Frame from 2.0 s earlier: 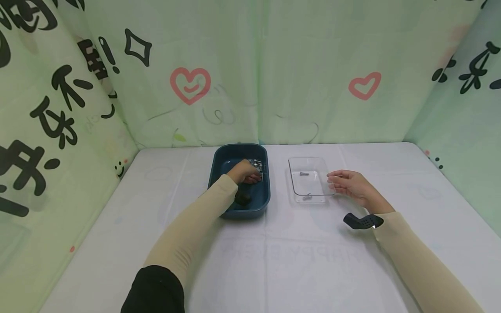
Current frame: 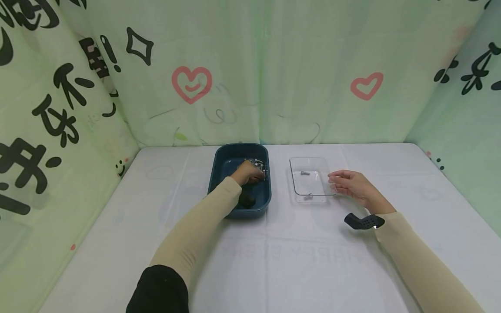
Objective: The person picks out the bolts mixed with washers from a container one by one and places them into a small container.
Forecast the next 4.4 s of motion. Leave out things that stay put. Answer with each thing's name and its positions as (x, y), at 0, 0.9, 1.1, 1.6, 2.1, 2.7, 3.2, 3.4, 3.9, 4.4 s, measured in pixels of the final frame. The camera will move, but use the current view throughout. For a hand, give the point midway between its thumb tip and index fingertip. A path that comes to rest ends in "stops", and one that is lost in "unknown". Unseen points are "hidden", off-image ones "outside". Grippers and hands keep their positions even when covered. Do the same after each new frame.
small silver bolt: hidden hidden hidden hidden hidden (261, 163) (268, 157) (271, 155) (281, 156) (292, 157)
left hand: (268, 175) (271, 172) (271, 172) (268, 171) (268, 168) (269, 164) (276, 159) (278, 158) (288, 158) (298, 161)

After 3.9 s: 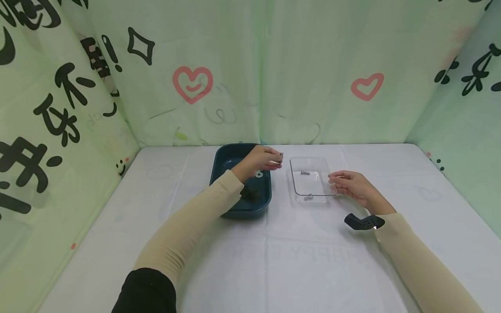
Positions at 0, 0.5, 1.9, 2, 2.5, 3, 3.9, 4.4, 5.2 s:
small silver bolt: (281, 156) (292, 158) (311, 171) (311, 171) (310, 171) (311, 198) stops
left hand: (289, 158) (298, 161) (315, 175) (315, 175) (315, 175) (313, 173) (306, 164) (292, 153) (269, 152)

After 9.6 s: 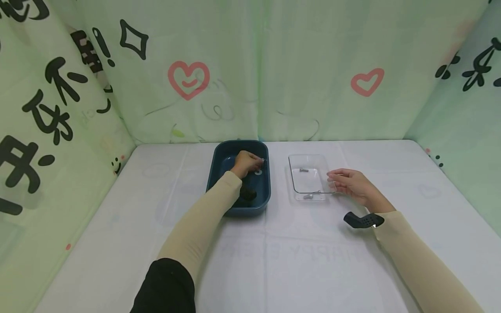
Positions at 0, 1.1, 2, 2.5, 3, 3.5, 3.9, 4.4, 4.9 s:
small silver bolt: hidden hidden (265, 161) (263, 157) (266, 156) (267, 155) (268, 153) (271, 154) (280, 156)
left hand: (269, 162) (269, 162) (271, 160) (269, 158) (272, 156) (273, 155) (274, 154) (278, 153) (287, 155)

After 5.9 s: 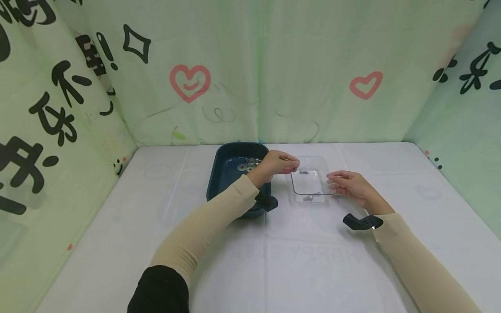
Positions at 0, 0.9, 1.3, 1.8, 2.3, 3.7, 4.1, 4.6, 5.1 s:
small silver bolt: (298, 163) (306, 167) (308, 169) (315, 196) stops
left hand: (304, 163) (311, 167) (314, 168) (312, 169) (312, 167) (282, 150) (271, 150) (266, 155) (264, 158)

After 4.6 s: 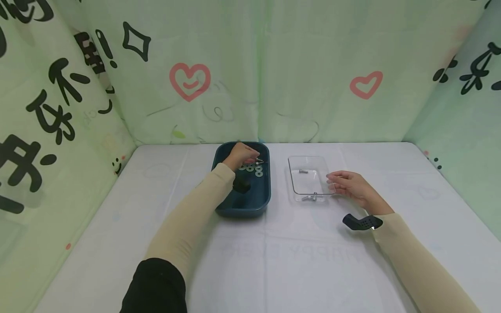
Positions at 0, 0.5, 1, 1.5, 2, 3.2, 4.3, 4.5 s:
left hand: (266, 155) (264, 158) (265, 160) (264, 162) (265, 164) stops

